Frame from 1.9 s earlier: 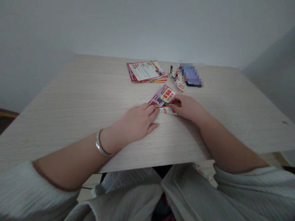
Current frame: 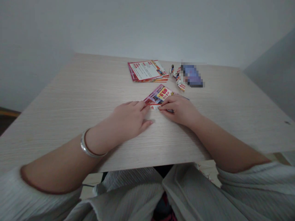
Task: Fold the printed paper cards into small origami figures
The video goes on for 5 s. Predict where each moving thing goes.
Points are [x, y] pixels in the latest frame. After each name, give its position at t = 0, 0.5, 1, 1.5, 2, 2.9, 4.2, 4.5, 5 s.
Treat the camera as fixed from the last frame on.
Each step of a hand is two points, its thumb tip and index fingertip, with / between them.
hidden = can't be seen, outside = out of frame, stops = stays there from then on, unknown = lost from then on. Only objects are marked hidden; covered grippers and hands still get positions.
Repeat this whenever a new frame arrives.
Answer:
partly folded colorful printed paper: [161, 98] [161, 98] [160, 98] [161, 97] [161, 99] [161, 99] [155, 100] stops
left hand: [152, 120]/[148, 112] [146, 113]/[139, 113] [154, 121]/[151, 113] [152, 119]/[150, 112] [151, 117]/[148, 112] [149, 116]/[146, 112] [151, 108]/[148, 112] [147, 105]/[144, 112] [149, 106]/[147, 110]
right hand: [161, 110]/[159, 113] [162, 110]/[159, 112] [160, 110]/[158, 112] [162, 111]/[155, 110] [170, 113]/[165, 115] [177, 113]/[176, 117] [164, 107]/[160, 108] [172, 104]/[169, 105] [164, 104]/[161, 101]

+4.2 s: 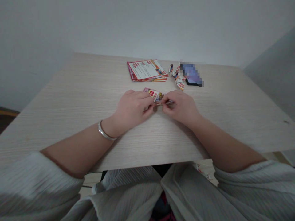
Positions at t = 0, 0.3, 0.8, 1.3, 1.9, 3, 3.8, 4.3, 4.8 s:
partly folded colorful printed paper: [156, 98] [156, 96] [157, 98] [159, 98] [162, 98] [158, 96] [155, 99] [147, 99] [148, 100]
left hand: [152, 105]/[149, 109] [148, 103]/[145, 109] [150, 103]/[148, 107] [148, 106]/[147, 108] [143, 106]/[142, 107] [147, 107]/[152, 105] [150, 114]/[158, 113] [151, 114]/[151, 105] [147, 116]/[151, 107]
right hand: [164, 105]/[161, 105] [172, 102]/[169, 102] [165, 102]/[161, 99] [164, 106]/[162, 106] [174, 104]/[173, 104] [172, 101]/[166, 103] [162, 117]/[156, 96] [164, 110]/[157, 104] [170, 102]/[162, 101]

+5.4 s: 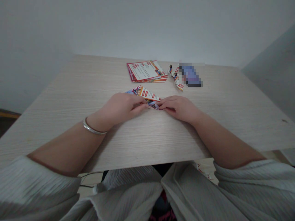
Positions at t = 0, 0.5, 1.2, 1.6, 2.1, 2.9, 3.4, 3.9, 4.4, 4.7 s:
left hand: [146, 106]/[144, 107] [142, 101]/[140, 104] [137, 100]/[134, 102] [136, 100]/[134, 101] [144, 106]/[143, 106] [146, 110]/[146, 107] [150, 115]/[153, 104] [152, 117]/[150, 106] [152, 116]/[156, 105] [152, 115]/[155, 105]
right hand: [164, 109]/[157, 110] [161, 112]/[157, 112] [158, 110]/[150, 109] [158, 109]/[150, 109] [158, 109]/[150, 110] [159, 106]/[151, 109] [161, 107]/[156, 108] [162, 106]/[157, 108] [166, 106]/[161, 108] [170, 107]/[164, 109]

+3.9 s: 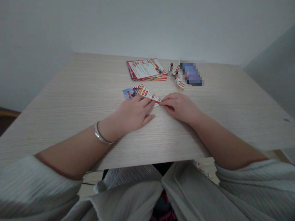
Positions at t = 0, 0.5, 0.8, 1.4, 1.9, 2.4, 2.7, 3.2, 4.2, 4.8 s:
partly folded colorful printed paper: [144, 96] [144, 95] [144, 96] [145, 95] [147, 95] [148, 95] [148, 95] [147, 96] [139, 94] [154, 99]
left hand: [154, 116]/[151, 106] [154, 115]/[158, 104] [154, 115]/[157, 104] [155, 116]/[159, 104] [154, 113]/[158, 105] [144, 106]/[138, 111] [139, 102]/[130, 110] [148, 107]/[151, 103] [154, 105]/[149, 107] [147, 100]/[143, 104]
right hand: [164, 105]/[159, 107] [168, 106]/[163, 107] [172, 106]/[166, 109] [172, 106]/[164, 106] [167, 109]/[161, 110] [167, 108]/[162, 109] [168, 107]/[163, 109] [165, 107]/[163, 107] [160, 106]/[158, 106] [172, 102]/[170, 102]

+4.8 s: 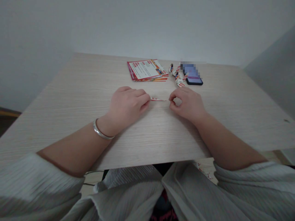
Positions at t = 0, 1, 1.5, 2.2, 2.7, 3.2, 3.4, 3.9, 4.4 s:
partly folded colorful printed paper: [154, 99] [152, 97] [154, 96] [155, 102] [155, 105] [155, 103] [156, 102] [158, 102] [152, 103]
left hand: [147, 100]/[144, 104] [149, 103]/[147, 106] [140, 99]/[138, 101] [144, 105]/[148, 95] [146, 107]/[150, 99] [147, 109]/[148, 99] [147, 110]/[153, 95] [149, 109]/[153, 102] [135, 95]/[138, 93]
right hand: [172, 102]/[170, 102] [166, 105]/[163, 107] [179, 103]/[176, 104] [175, 100]/[171, 99] [158, 111]/[158, 100] [166, 107]/[158, 98] [170, 104]/[165, 100] [165, 110]/[161, 92] [166, 112]/[160, 100]

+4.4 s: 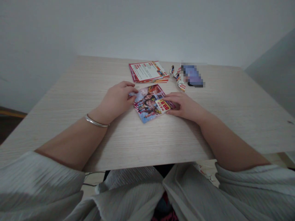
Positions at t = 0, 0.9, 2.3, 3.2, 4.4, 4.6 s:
partly folded colorful printed paper: [152, 103] [155, 102] [158, 99] [157, 96] [157, 93] [159, 96]
left hand: [135, 96]/[138, 94] [137, 104]/[142, 99] [148, 112]/[153, 99] [142, 100]/[149, 92] [142, 100]/[141, 101] [144, 104]/[146, 105]
right hand: [165, 112]/[160, 101] [172, 105]/[163, 104] [166, 105]/[158, 105] [166, 101]/[163, 89] [173, 98]/[166, 96] [172, 103]/[165, 102]

